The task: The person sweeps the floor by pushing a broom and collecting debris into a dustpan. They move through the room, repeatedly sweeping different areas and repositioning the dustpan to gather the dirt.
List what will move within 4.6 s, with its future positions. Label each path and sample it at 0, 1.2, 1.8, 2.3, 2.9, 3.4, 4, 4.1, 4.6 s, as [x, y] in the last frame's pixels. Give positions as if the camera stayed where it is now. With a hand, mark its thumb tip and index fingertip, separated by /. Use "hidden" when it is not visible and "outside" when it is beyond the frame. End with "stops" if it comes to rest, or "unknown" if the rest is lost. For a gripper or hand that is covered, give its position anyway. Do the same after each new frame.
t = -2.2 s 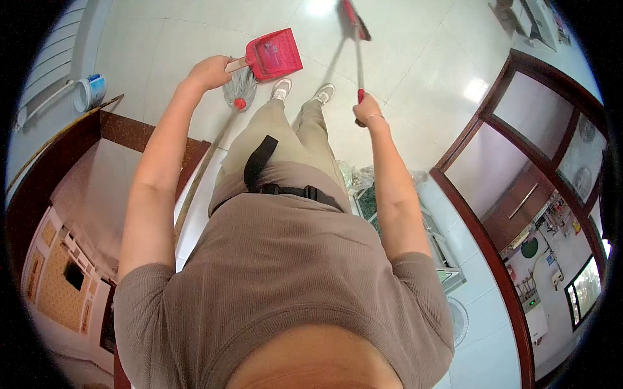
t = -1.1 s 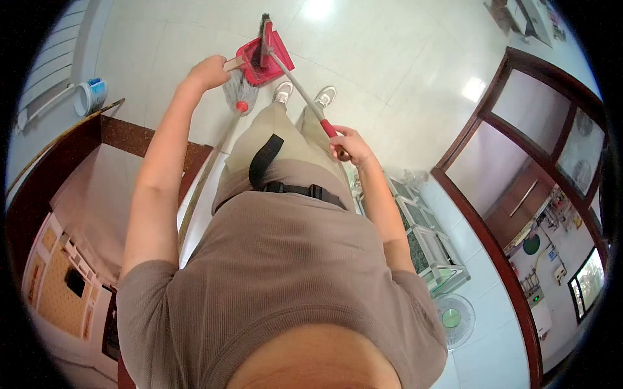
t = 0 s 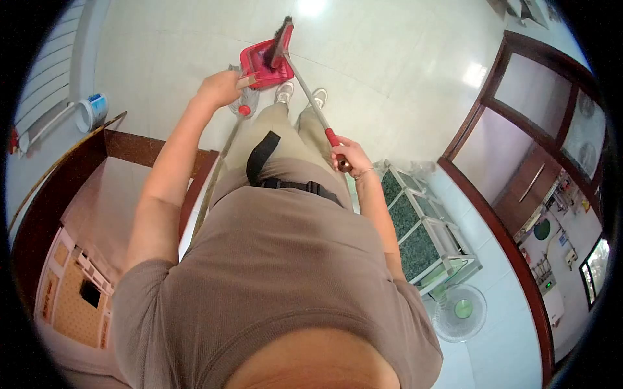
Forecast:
red broom with metal handle: [298, 76] [314, 36] [424, 65] [363, 148] [400, 45] [438, 121] [461, 91] [465, 83] [469, 138]
red long-handled dustpan: [263, 65] [209, 10] [315, 4] outside outside [372, 4] [439, 47] [444, 50] [463, 50]
left hand: [235, 87]/[233, 83] [124, 117]/[122, 121] [202, 55]/[199, 56] outside outside outside [395, 26]/[387, 25] [403, 24]/[397, 22] [445, 19]/[438, 15]
right hand: [334, 147]/[330, 136] [353, 79]/[350, 77] [422, 125]/[421, 118] [347, 174]/[346, 178] [379, 64]/[381, 68] [415, 162]/[415, 158] [445, 106]/[447, 106] [451, 97]/[453, 98] [452, 169]/[450, 164]

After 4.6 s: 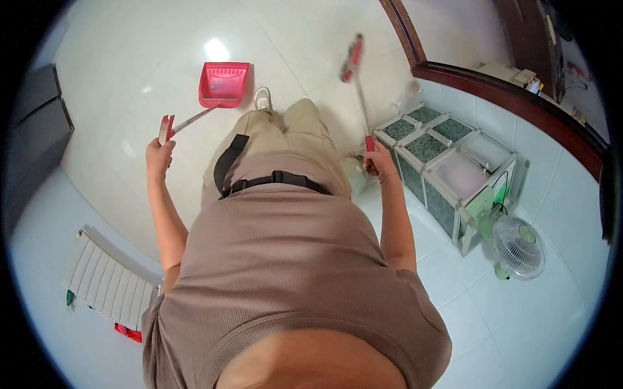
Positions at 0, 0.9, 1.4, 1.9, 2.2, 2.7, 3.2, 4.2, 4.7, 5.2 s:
red broom with metal handle: [359, 91] [291, 17] [376, 7] outside outside outside outside outside [174, 18] outside
red long-handled dustpan: [223, 85] [234, 50] [241, 33] [207, 42] [188, 48] [180, 32] [178, 24] [156, 61] [174, 75] [160, 76]
left hand: [172, 140]/[171, 138] [186, 133]/[185, 137] [182, 121]/[182, 124] [178, 129]/[177, 132] [177, 126]/[176, 127] [173, 115]/[174, 117] [171, 116]/[173, 118] [180, 112]/[185, 117] [192, 125]/[196, 129] [190, 124]/[195, 127]
right hand: [366, 153]/[369, 139] [318, 59]/[315, 54] [387, 52]/[384, 50] [345, 21]/[348, 22] [318, 26]/[316, 25] outside outside outside outside outside

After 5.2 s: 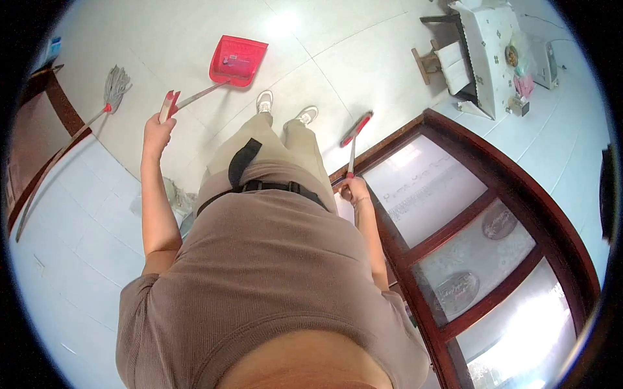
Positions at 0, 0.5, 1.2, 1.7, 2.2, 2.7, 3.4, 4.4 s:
red broom with metal handle: [353, 147] [317, 75] [408, 5] [394, 4] [334, 14] outside outside [298, 31]
red long-handled dustpan: [237, 62] [209, 59] [238, 46] [283, 41] [283, 55] [259, 77] [248, 86] [305, 104]
left hand: [172, 117]/[171, 118] [177, 116]/[173, 116] [206, 116]/[200, 118] [264, 128]/[263, 133] [269, 127]/[268, 131] [256, 132]/[253, 135] [257, 142]/[254, 143] [331, 162]/[328, 165]
right hand: [343, 178]/[344, 177] [327, 99]/[327, 101] [426, 33]/[428, 35] [387, 31]/[388, 32] [380, 40]/[374, 36] [350, 18]/[347, 13] [341, 5]/[337, 2] [366, 20]/[353, 15]

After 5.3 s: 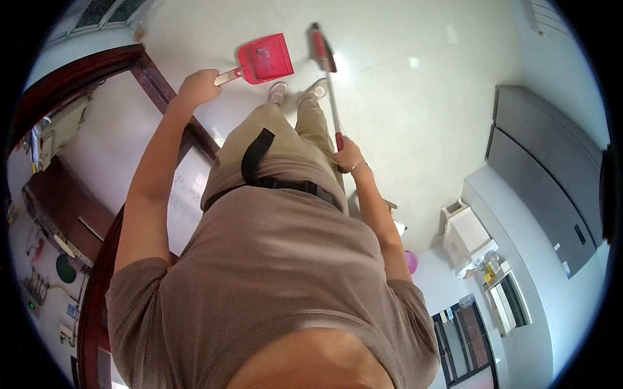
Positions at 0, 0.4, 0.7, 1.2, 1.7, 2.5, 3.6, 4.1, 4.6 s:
red broom with metal handle: [329, 84] [317, 83] [361, 77] [266, 83] [387, 66] [264, 86] [201, 83] [226, 39] [262, 96]
red long-handled dustpan: [265, 59] [256, 62] [243, 66] [234, 69] [233, 72] [223, 83] [208, 100] [211, 93] [217, 95]
left hand: [216, 84]/[214, 80] [199, 91]/[200, 83] [184, 99]/[184, 93] [184, 100]/[184, 94] [178, 117]/[177, 112] [178, 123]/[176, 118] [165, 158]/[164, 155] [161, 152]/[160, 149] [167, 146]/[166, 144]
right hand: [338, 147]/[342, 140] [367, 167]/[368, 150] [363, 139]/[367, 133] [330, 145]/[326, 133] [390, 109]/[391, 111] [337, 135]/[332, 123] [259, 101]/[258, 95] [259, 81]/[259, 79] [339, 144]/[332, 131]

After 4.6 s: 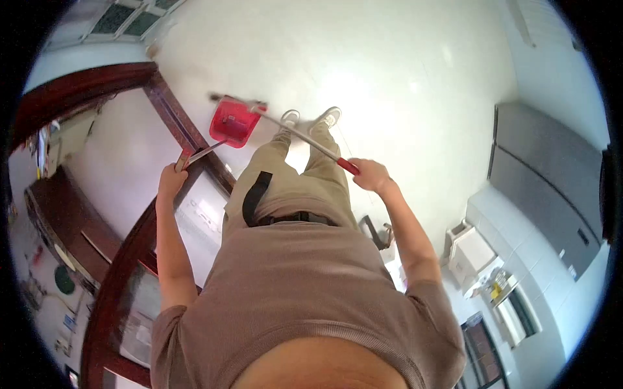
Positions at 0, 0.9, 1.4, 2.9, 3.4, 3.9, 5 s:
red broom with metal handle: [282, 124] [371, 85] [225, 58] [180, 81] [141, 85] [189, 45] [416, 112]
red long-handled dustpan: [236, 122] [168, 131] [129, 142] [125, 158] [138, 119] [176, 104] [281, 51]
left hand: [184, 170]/[182, 168] [160, 184]/[158, 184] [142, 175]/[143, 173] [139, 166]/[141, 165] [145, 173]/[146, 172] [154, 176]/[156, 175] [191, 104]/[187, 105]
right hand: [358, 173]/[350, 160] [377, 86]/[383, 85] [247, 84]/[249, 80] [207, 70]/[209, 70] [178, 88]/[184, 83] [236, 55]/[237, 54] [411, 161]/[408, 159]

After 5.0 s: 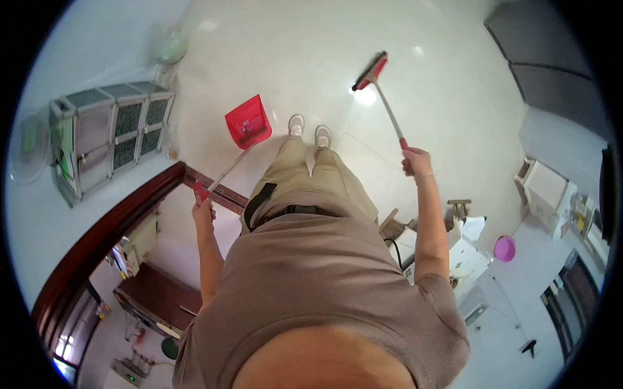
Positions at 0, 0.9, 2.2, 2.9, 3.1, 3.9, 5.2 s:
red broom with metal handle: [384, 100] [403, 114] [422, 182] [462, 188] [451, 228] [472, 203] [426, 259]
red long-handled dustpan: [248, 123] [285, 85] [445, 81] [432, 83] [443, 94] [478, 146] [449, 172]
left hand: [208, 197]/[207, 199] [225, 124]/[225, 119] [393, 44]/[387, 42] [395, 52]/[392, 49] [409, 68]/[406, 64] [466, 114]/[462, 110] [422, 154]/[417, 148]
right hand: [403, 151]/[403, 149] [427, 169]/[426, 170] [407, 197]/[408, 199] [438, 219]/[437, 218] [434, 245]/[433, 246] [452, 236]/[449, 231] [403, 295]/[400, 295]

